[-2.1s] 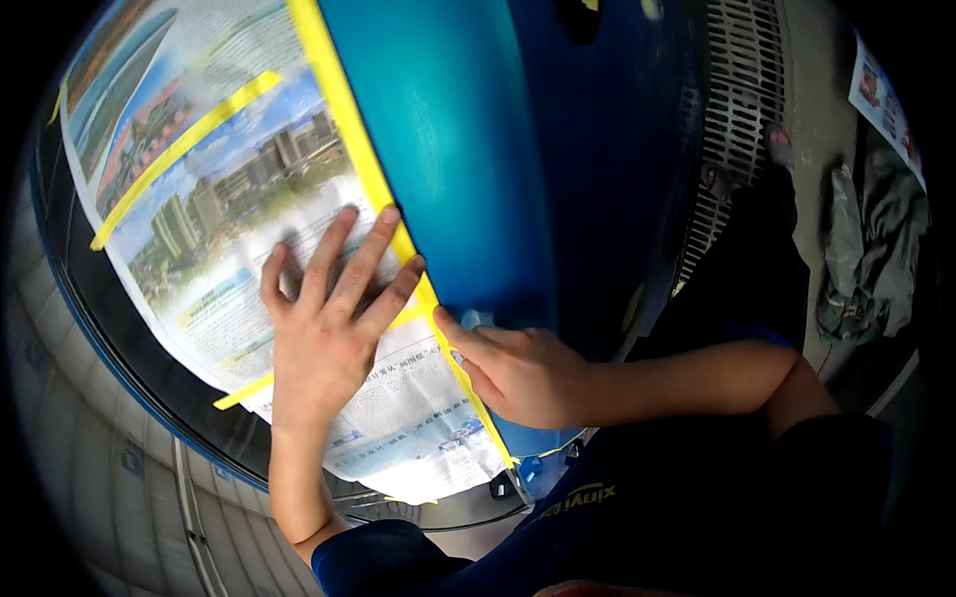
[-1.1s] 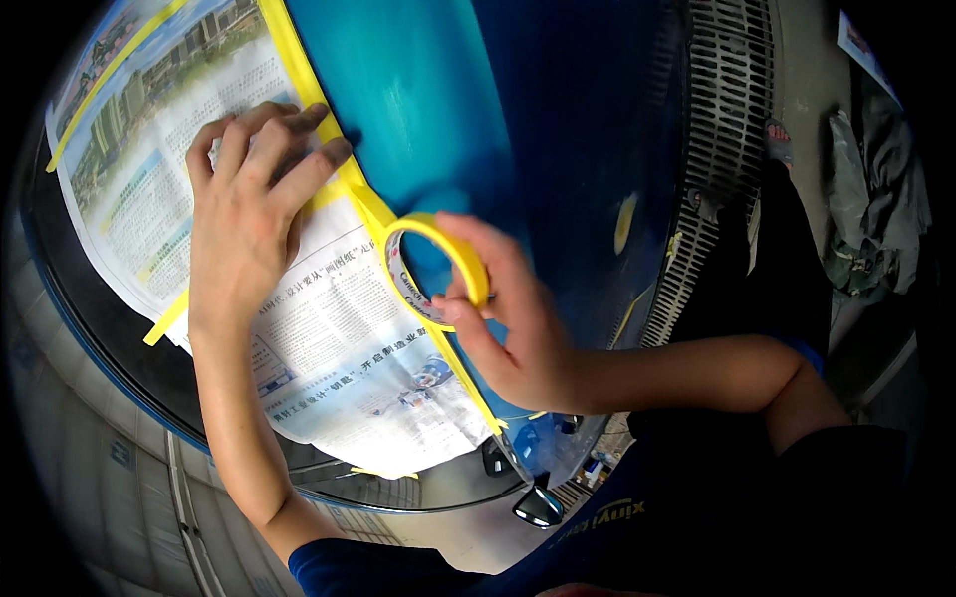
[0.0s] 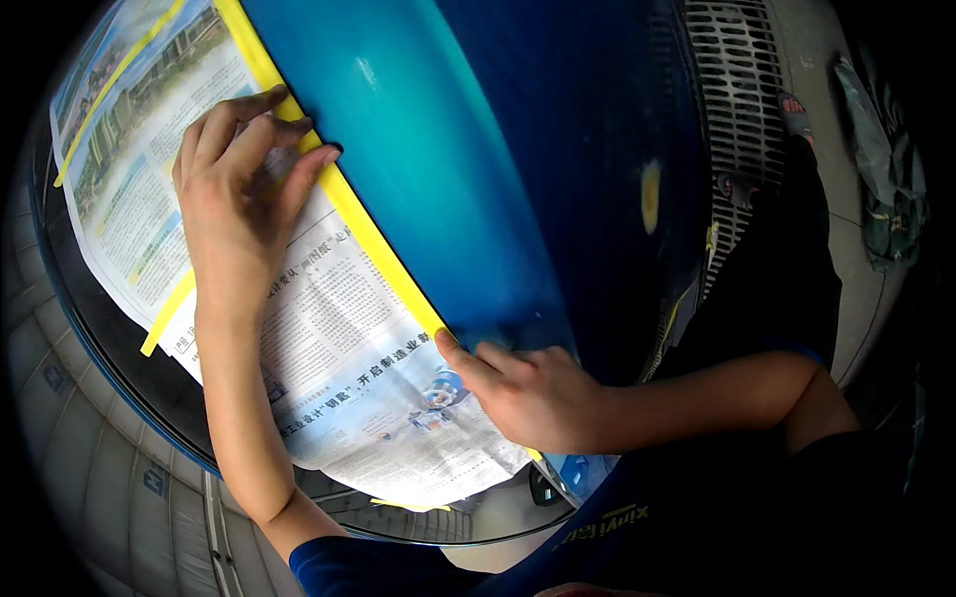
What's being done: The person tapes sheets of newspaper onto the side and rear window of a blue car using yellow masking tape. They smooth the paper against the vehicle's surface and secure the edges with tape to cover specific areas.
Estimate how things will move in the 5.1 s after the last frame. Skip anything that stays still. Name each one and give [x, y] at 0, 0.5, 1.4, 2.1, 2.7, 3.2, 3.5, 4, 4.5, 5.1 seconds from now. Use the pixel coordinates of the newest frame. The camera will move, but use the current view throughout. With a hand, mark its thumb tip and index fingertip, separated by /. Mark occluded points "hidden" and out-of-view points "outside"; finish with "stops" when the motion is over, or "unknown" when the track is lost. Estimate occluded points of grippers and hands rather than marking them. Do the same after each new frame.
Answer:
yellow masking tape roll: hidden hidden [479, 379] [542, 474] [533, 461] [526, 451] [527, 453] hidden hidden hidden
left hand: [327, 155]/[300, 133] [348, 203]/[302, 137] [432, 313]/[397, 247] [424, 342]/[417, 296] [411, 344]/[420, 303] [430, 364]/[435, 320] [442, 377]/[440, 332] [447, 386]/[448, 340] [388, 363]/[414, 339] [453, 396]/[471, 381]
right hand: [483, 393]/[452, 334] [479, 399]/[453, 336] [491, 392]/[456, 328] [539, 504]/[539, 448] [539, 458]/[519, 430] [535, 456]/[523, 420] [540, 454]/[524, 426] stops

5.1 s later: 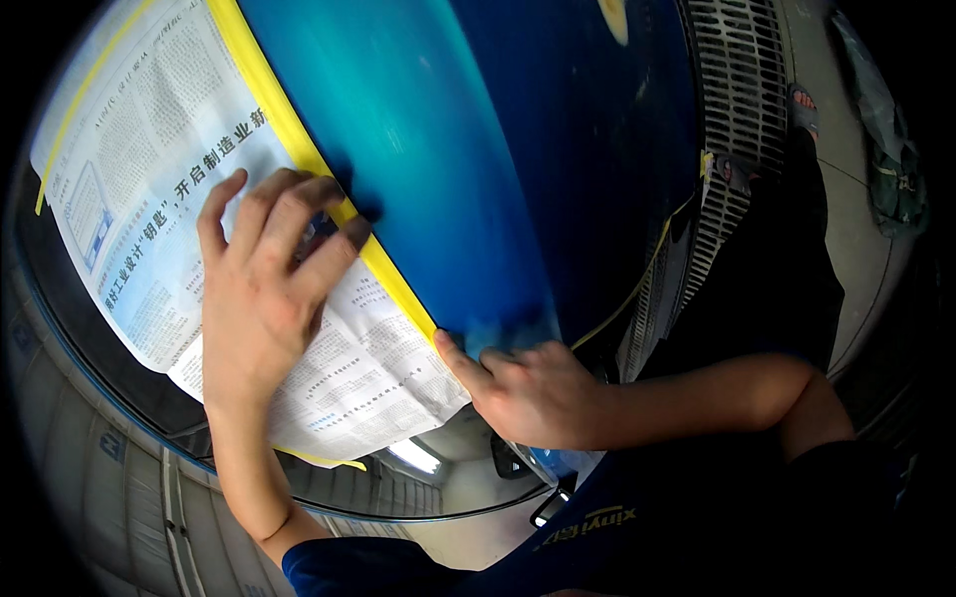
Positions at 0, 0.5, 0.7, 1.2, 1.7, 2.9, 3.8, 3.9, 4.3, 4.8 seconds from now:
yellow masking tape roll: hidden hidden [477, 378] [520, 421] [499, 411] [505, 406] [918, 306] hidden hidden hidden
left hand: [326, 256]/[350, 228] [384, 332]/[405, 309] [391, 347]/[416, 329] [388, 347]/[426, 324] [402, 362]/[437, 337] [438, 406]/[471, 375] [511, 306]/[414, 250] [564, 257]/[443, 174] [782, 12]/outside unknown
right hand: [492, 392]/[448, 337] [485, 389]/[448, 335] [486, 384]/[457, 328] [526, 423]/[498, 381] [493, 417]/[468, 374] [487, 416]/[491, 402] [906, 333]/[903, 279] unknown

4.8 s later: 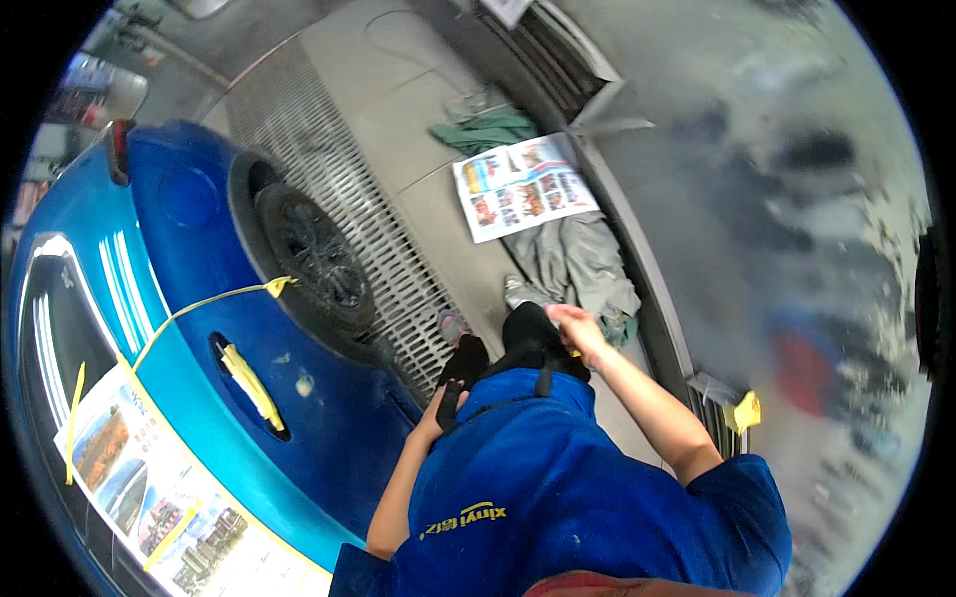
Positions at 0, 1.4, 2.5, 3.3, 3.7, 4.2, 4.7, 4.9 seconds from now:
yellow masking tape roll: [571, 346] [554, 220] [603, 226] [615, 214] [553, 242] [519, 327] [411, 269] [395, 247]
newspaper sheet with blue photo grid: [523, 187] [498, 214] [558, 229] [559, 210] [547, 208] [530, 186] stops
large newspaper sheet with red banner: [506, 10] [506, 10] [506, 10] [506, 10] [506, 10] [506, 10] outside outside
left hand: [467, 393]/[462, 380] [616, 407]/[592, 406] [539, 384]/[540, 374] unknown
right hand: [548, 310]/[545, 309] [540, 204]/[539, 201] [581, 208]/[583, 214] [614, 196]/[615, 201] [571, 213]/[573, 221] [552, 316]/[549, 321] [445, 277]/[440, 285] [430, 259]/[427, 263]

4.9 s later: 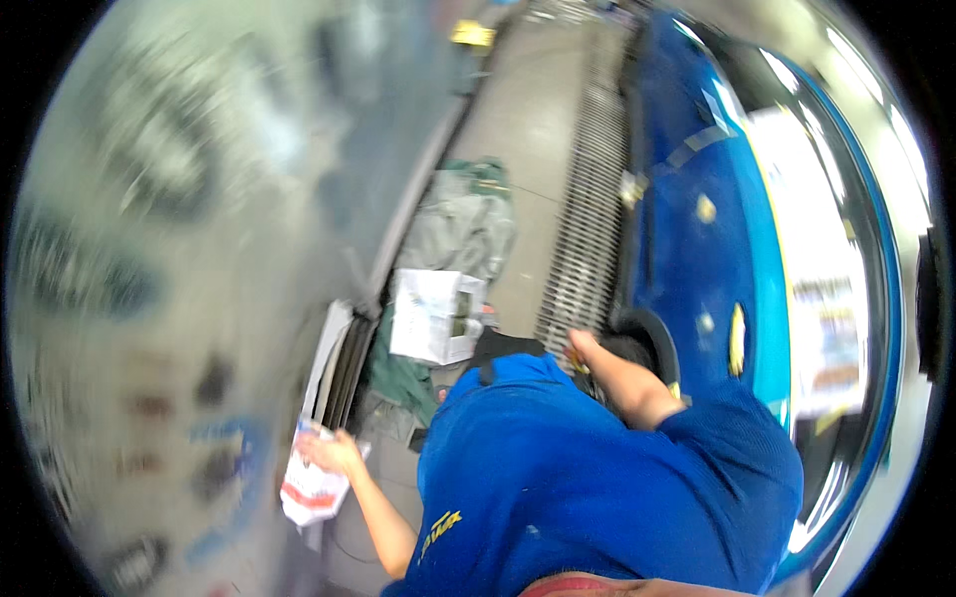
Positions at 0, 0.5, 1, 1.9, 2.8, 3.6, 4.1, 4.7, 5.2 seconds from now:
yellow masking tape roll: [574, 358] [534, 317] [588, 268] [648, 167] [637, 109] [631, 75] [622, 61] [604, 82] [634, 73]
large newspaper sheet with red banner: [315, 473] [334, 400] [517, 290] [621, 172] [604, 96] [600, 57] [589, 31] [610, 10] [591, 23]
left hand: [332, 433]/[295, 435] [340, 432]/[306, 359] [510, 323]/[500, 260] [632, 195]/[616, 158] [584, 91]/[583, 88] [594, 45]/[592, 48] [575, 6]/[573, 11] outside outside
right hand: [563, 329]/[563, 331] [512, 316]/[506, 308] [587, 237]/[556, 254] [629, 168]/[623, 168] [622, 95]/[615, 99] [618, 66]/[616, 65] [605, 62]/[604, 54] [631, 83]/[605, 79] [644, 67]/[640, 69]

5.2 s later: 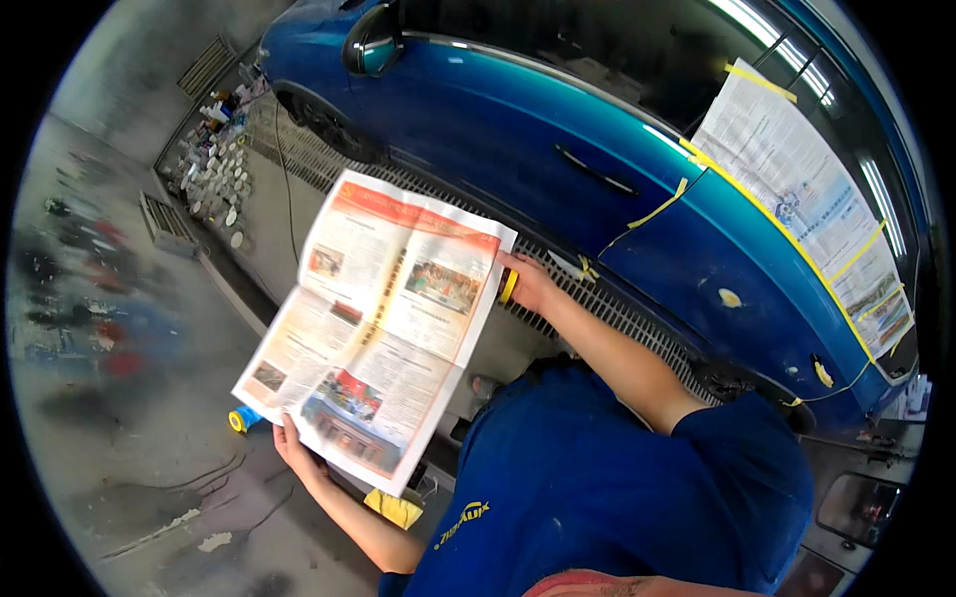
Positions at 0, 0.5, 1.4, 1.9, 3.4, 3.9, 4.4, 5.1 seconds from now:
yellow masking tape roll: [509, 285] [436, 256] [555, 241] [568, 262] [593, 357] [560, 331] [522, 302] hidden
large newspaper sheet with red banner: [376, 325] [392, 240] [454, 325] [431, 314] [495, 339] [463, 348] [457, 350] [526, 296]
left hand: [286, 414]/[289, 402] [360, 328]/[333, 303] [341, 363]/[345, 344] [349, 347]/[356, 326] [443, 326]/[442, 306] [432, 320]/[452, 303] [462, 350]/[470, 336] [452, 319]/[454, 310]
right hand: [497, 252]/[492, 255] [439, 316]/[417, 293] [539, 271]/[559, 265] [505, 270]/[517, 243] [573, 357]/[520, 335] [556, 365]/[506, 372] [512, 328]/[507, 253] [580, 285]/[554, 292]

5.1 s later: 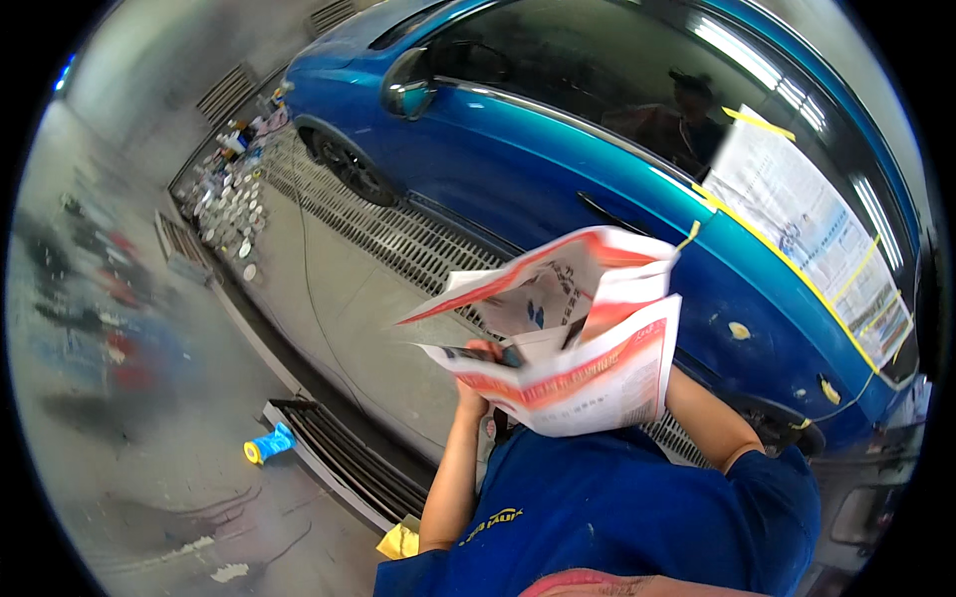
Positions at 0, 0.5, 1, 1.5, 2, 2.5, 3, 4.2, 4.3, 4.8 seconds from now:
yellow masking tape roll: hidden hidden [707, 391] [691, 411] [676, 428] [674, 394] [603, 353] [452, 256] [442, 256] [366, 309]
large newspaper sheet with red banner: [560, 336] [686, 344] [636, 427] [627, 431] [594, 382] [546, 394] [462, 426] [484, 456] [488, 461] [498, 517]
small newspaper sheet with red print: hidden [379, 360] [409, 432] [469, 376] [469, 376] [469, 376] [469, 376] [469, 376] [469, 376] hidden
left hand: [487, 358]/[488, 349] [383, 399]/[389, 399] [405, 421]/[384, 409] [529, 421]/[540, 410] [490, 430]/[491, 414] [463, 486]/[461, 464] [377, 508]/[376, 503] outside outside outside
right hand: [612, 324]/[588, 331] [724, 317]/[713, 308] [685, 399]/[685, 395] [668, 424]/[671, 413] [676, 437]/[653, 434] [656, 409]/[659, 415] [587, 372]/[576, 372] [474, 277]/[467, 279] [463, 278]/[458, 279] [365, 321]/[365, 323]

